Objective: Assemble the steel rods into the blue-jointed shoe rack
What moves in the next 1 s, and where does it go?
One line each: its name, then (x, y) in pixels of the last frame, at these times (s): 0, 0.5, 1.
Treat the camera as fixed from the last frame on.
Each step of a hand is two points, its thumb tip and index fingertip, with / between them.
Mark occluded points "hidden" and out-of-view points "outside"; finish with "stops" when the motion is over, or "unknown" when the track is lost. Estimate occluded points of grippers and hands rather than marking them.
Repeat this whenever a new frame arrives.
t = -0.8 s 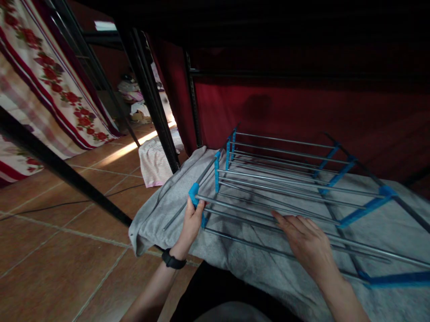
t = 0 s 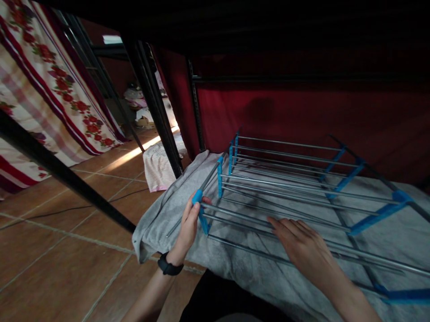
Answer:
steel-rod shoe rack with blue joints: (292, 206) (290, 200) (280, 193)
left hand: (199, 204)/(205, 198) (195, 202)/(198, 191) (190, 204)/(201, 198)
right hand: (279, 234)/(266, 220) (236, 170)/(230, 166) unknown

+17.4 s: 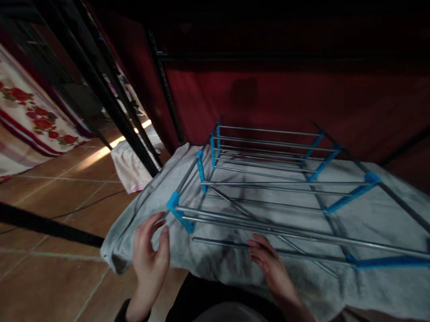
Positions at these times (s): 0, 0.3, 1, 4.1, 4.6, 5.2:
left hand: (165, 233)/(159, 217) (222, 257)/(238, 246) (292, 237)/(302, 231) (262, 241)/(266, 242) (209, 243)/(218, 237) unknown
right hand: (256, 246)/(253, 237) (294, 240)/(295, 239) (328, 242)/(315, 235) (337, 254)/(325, 245) (324, 246)/(321, 243) (327, 244)/(328, 249)

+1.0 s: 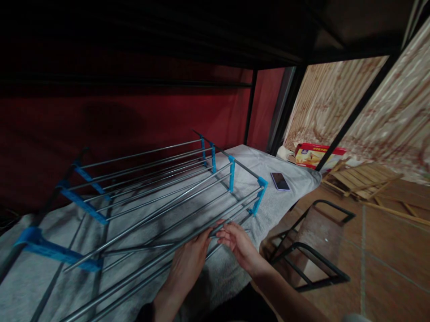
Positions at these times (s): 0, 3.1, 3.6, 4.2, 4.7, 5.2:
steel-rod shoe rack with blue joints: (168, 206) (168, 206) (168, 206) (171, 213) (173, 219) (172, 220)
left hand: (207, 240)/(214, 226) (183, 270)/(189, 266) outside unknown
right hand: (224, 225)/(220, 224) (239, 224)/(234, 221) (228, 227)/(228, 225) (224, 226)/(228, 228) (228, 230)/(230, 227) (230, 230)/(233, 228)

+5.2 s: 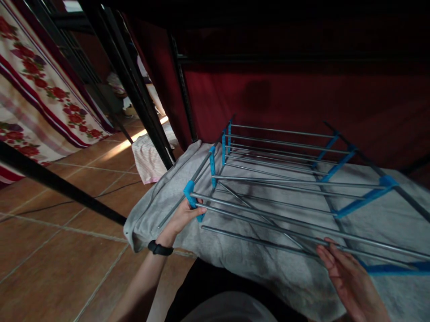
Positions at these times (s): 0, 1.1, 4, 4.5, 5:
steel-rod shoe rack with blue joints: (277, 191) (278, 193) (264, 183) stops
left hand: (206, 210)/(201, 204) (204, 208)/(200, 205) (207, 200)/(205, 193) unknown
right hand: (331, 250)/(333, 251) (332, 251)/(331, 250) outside/(415, 249) outside/(411, 248) (339, 279)/(338, 272)

